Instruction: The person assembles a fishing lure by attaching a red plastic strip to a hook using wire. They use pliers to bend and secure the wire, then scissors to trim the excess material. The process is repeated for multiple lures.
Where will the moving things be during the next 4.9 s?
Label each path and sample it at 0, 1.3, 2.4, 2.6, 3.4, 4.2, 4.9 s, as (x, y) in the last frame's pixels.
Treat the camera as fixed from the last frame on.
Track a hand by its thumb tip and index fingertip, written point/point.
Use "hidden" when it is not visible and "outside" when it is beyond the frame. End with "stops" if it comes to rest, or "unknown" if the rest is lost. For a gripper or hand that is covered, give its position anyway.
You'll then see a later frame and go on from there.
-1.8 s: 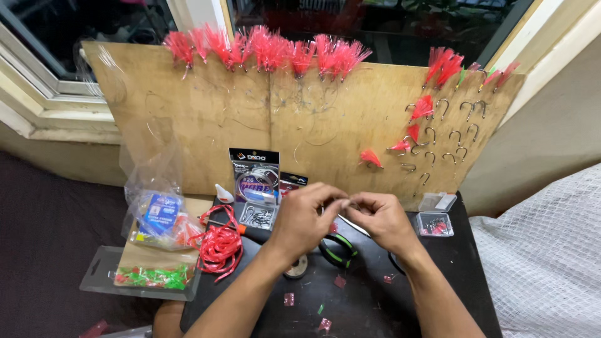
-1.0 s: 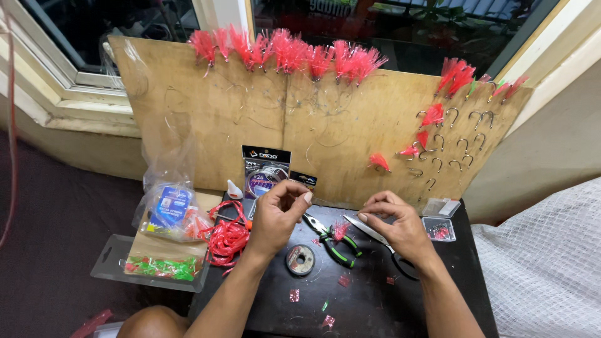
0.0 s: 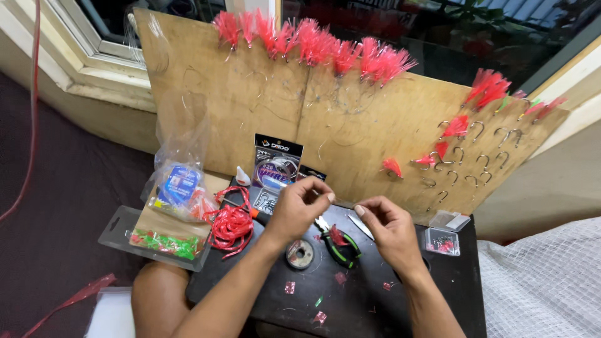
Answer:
black and orange screwdriver: (254, 213) (254, 213) (254, 213) (254, 213) (239, 208) (257, 214) (257, 214)
small fishing hook with thin wire: (334, 200) (279, 189) (248, 210) (241, 203) (217, 195) hidden hidden
left hand: (331, 198)/(331, 194) (278, 194)/(276, 191) (243, 203)/(248, 197) (237, 195)/(244, 196) (218, 194)/(220, 190) (237, 229)/(237, 212) (237, 219)/(238, 201)
right hand: (357, 208)/(354, 204) (355, 215)/(353, 212) (365, 220)/(365, 211) (354, 221)/(353, 214) (244, 207)/(254, 207) (258, 235)/(266, 236) (283, 239)/(288, 240)

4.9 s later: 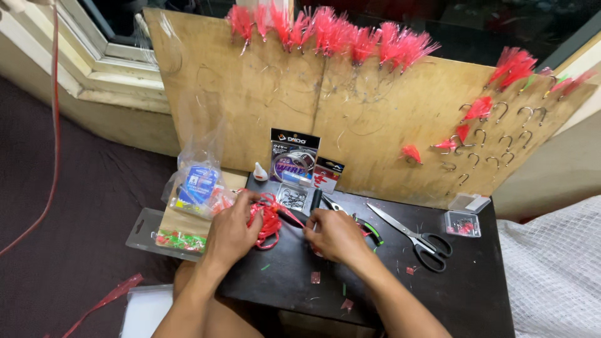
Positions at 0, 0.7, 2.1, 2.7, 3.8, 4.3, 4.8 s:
short red plastic strip: hidden (353, 204) (368, 216) (362, 207) (358, 187) (358, 191) (354, 194)
left hand: (260, 214)/(259, 197) (341, 217)/(341, 217) (364, 220)/(362, 230) (355, 210)/(355, 200) (361, 191)/(361, 188) (361, 179)/(363, 191) (362, 183)/(355, 190)
right hand: (306, 232)/(311, 232) (361, 203)/(358, 190) (372, 218)/(367, 211) (374, 202)/(373, 201) (356, 199)/(350, 209) (355, 204)/(354, 217) (350, 206)/(351, 215)

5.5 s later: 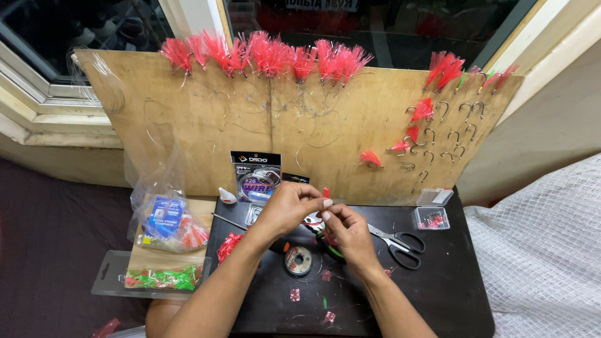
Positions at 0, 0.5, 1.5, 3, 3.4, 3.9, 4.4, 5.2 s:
black-handled scissors: (388, 238) (388, 238) (467, 252) (360, 220) (361, 226) (418, 231) (412, 239) (410, 247)
short red plastic strip: (327, 199) (331, 197) (335, 193) (337, 195) (335, 195) (308, 211) (322, 240) (338, 236)
left hand: (331, 202)/(326, 208) (336, 199)/(328, 205) (342, 195)/(334, 203) (338, 197)/(339, 194) (336, 198)/(338, 195) (313, 215)/(308, 223) (325, 242)/(325, 248) (338, 237)/(340, 243)
right hand: (324, 214)/(323, 221) (416, 234)/(416, 232) (494, 276)/(488, 253) (361, 244)/(380, 221) (373, 243)/(383, 229) (421, 255)/(451, 244) (417, 260)/(439, 249) (352, 244)/(356, 226)

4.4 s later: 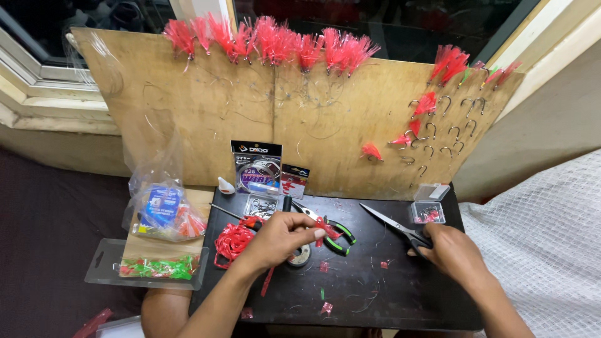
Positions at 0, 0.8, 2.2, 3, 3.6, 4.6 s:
short red plastic strip: (320, 231) (337, 227) (340, 212) (338, 218) (337, 222) (331, 225)
left hand: (324, 232)/(323, 238) (337, 228)/(339, 234) (333, 238)/(331, 231) (335, 244)/(327, 238) (333, 248)/(331, 245) (332, 228)/(329, 231)
right hand: (411, 254)/(433, 243) (351, 235)/(355, 217) (333, 222)/(339, 223) (334, 222)/(338, 218) (335, 216)/(338, 209) (333, 223)/(334, 212)

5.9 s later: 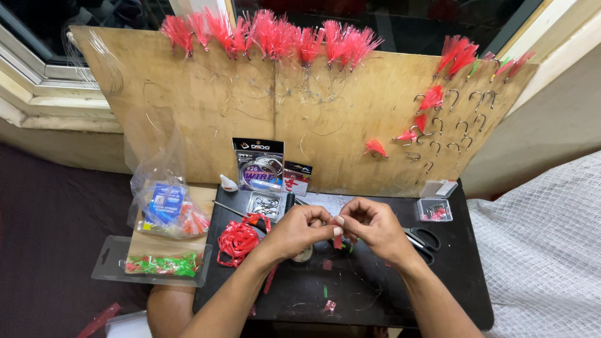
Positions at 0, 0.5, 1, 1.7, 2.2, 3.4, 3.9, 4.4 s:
left hand: (338, 236)/(333, 233) (334, 236)/(330, 236) (333, 232)/(330, 237) (335, 234)/(331, 239) (328, 229)/(325, 235) (332, 236)/(326, 240) (327, 235)/(324, 242) (326, 237)/(327, 237)
right hand: (336, 219)/(339, 220) (337, 221)/(338, 218) (340, 217)/(339, 212) (338, 222)/(337, 222) (335, 237)/(331, 213) (345, 217)/(345, 215) (338, 223)/(336, 223) (337, 226)/(338, 220)

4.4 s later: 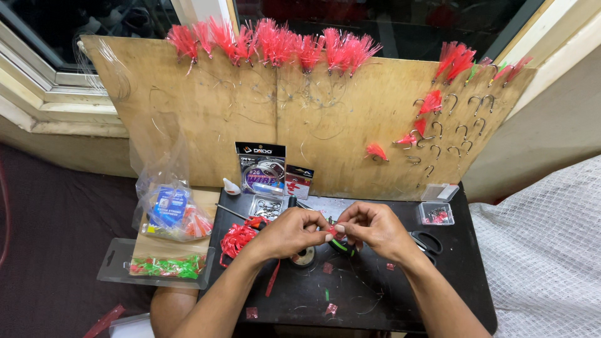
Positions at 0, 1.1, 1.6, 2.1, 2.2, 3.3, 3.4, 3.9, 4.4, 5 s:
short red plastic strip: (332, 231) (342, 200) (331, 201) (332, 204) (330, 207) (325, 221) stops
left hand: (328, 240)/(328, 239) (307, 216)/(325, 192) (324, 211)/(319, 189) (325, 224)/(317, 197) (322, 221)/(320, 198) (331, 222)/(332, 214) (330, 222)/(332, 215) (328, 223)/(335, 220) (327, 227)/(331, 208) (332, 219)/(332, 223)
right hand: (339, 229)/(339, 223) (355, 200)/(354, 198) (346, 203)/(346, 199) (349, 207)/(349, 202) (347, 210)/(347, 206) (339, 220)/(339, 215) (340, 219)/(340, 214) (341, 220)/(335, 214) (339, 221)/(339, 224) (343, 218)/(339, 217)

